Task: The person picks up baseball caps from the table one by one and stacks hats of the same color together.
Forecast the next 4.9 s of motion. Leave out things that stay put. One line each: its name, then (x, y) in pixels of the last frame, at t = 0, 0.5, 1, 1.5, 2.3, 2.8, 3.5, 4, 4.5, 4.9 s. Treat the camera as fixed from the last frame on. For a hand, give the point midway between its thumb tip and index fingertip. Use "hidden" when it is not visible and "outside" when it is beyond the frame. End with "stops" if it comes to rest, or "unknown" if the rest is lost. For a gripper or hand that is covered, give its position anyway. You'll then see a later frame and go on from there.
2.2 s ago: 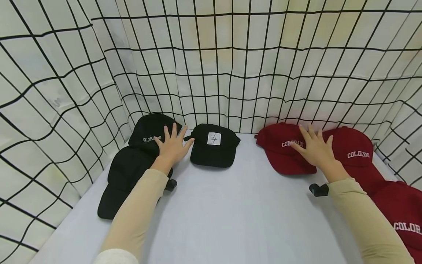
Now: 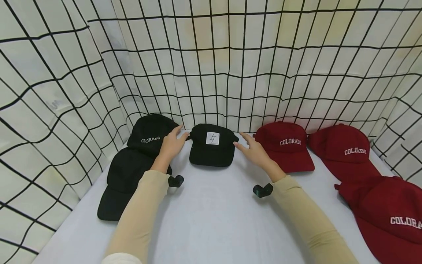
left hand: (177, 128) (175, 131) (181, 138) (184, 145) (184, 146) (183, 145) (183, 142) (184, 144) stops
right hand: (229, 138) (231, 139) (227, 148) (225, 150) (224, 147) (225, 146) (227, 143) (229, 144) (233, 146) (234, 147)

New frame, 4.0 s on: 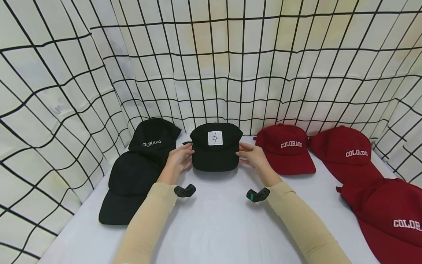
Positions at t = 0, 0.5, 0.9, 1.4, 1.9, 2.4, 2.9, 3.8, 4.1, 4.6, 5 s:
black cap with white square patch: (216, 147) (217, 149) (218, 151) (219, 155) (217, 161) (215, 165) (214, 169) (210, 178) (210, 182) (209, 187) (209, 190)
left hand: (185, 147) (186, 150) (186, 150) (186, 154) (183, 157) (182, 161) (179, 163) (177, 170) (177, 173) (176, 177) (175, 181)
right hand: (230, 147) (234, 149) (235, 150) (236, 155) (235, 160) (234, 164) (233, 169) (230, 178) (230, 181) (229, 186) (229, 189)

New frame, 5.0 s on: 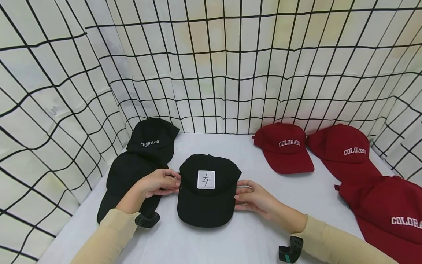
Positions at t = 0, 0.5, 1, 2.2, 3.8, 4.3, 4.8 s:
left hand: (173, 181) (175, 181) (175, 181) (128, 153) unknown
right hand: (228, 188) (229, 190) (232, 191) (199, 181) (156, 188) (156, 185) (155, 182)

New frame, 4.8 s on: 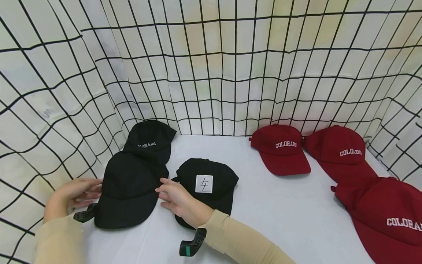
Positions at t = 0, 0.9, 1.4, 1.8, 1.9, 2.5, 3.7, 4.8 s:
plain black cap: (131, 188) (131, 186) (132, 183) (132, 178) (133, 177) (138, 170) (157, 159) (184, 152)
left hand: (99, 183) (97, 178) (98, 174) (97, 170) (98, 169) (103, 163) (125, 152) (148, 147)
right hand: (150, 184) (150, 183) (151, 177) (153, 173) (154, 172) (158, 164) (180, 155) (209, 146)

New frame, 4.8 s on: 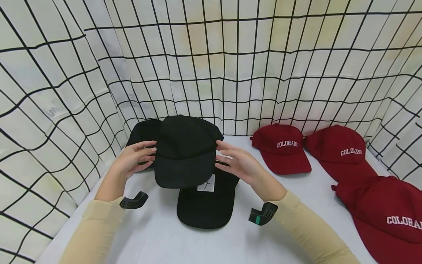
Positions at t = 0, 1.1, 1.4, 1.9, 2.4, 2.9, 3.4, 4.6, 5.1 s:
plain black cap: (187, 151) (204, 159) (205, 162) (207, 164) (209, 168) (209, 175) (209, 178) stops
left hand: (151, 146) (168, 152) (170, 154) (173, 157) (175, 160) (175, 165) (174, 170) (173, 169) (166, 160)
right hand: (211, 145) (229, 156) (231, 159) (233, 163) (235, 169) (234, 174) (233, 178) (237, 178) (237, 168)

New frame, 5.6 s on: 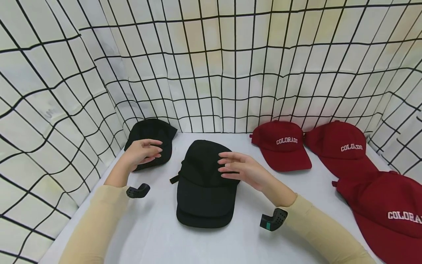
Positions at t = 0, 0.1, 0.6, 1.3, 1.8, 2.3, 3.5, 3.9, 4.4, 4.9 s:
black COLORADO cap: (148, 143) (148, 143) (148, 143) (148, 143) (148, 143) (148, 143) (147, 144) (146, 141) (144, 137) (145, 131)
left hand: (154, 146) (151, 144) (136, 141) (120, 147) (118, 149) (118, 154) (120, 156) (118, 153) (116, 149) unknown
right hand: (215, 160) (207, 159) (170, 162) (149, 156) (153, 156) (160, 159) (159, 159) (158, 157) (158, 152) (160, 146)

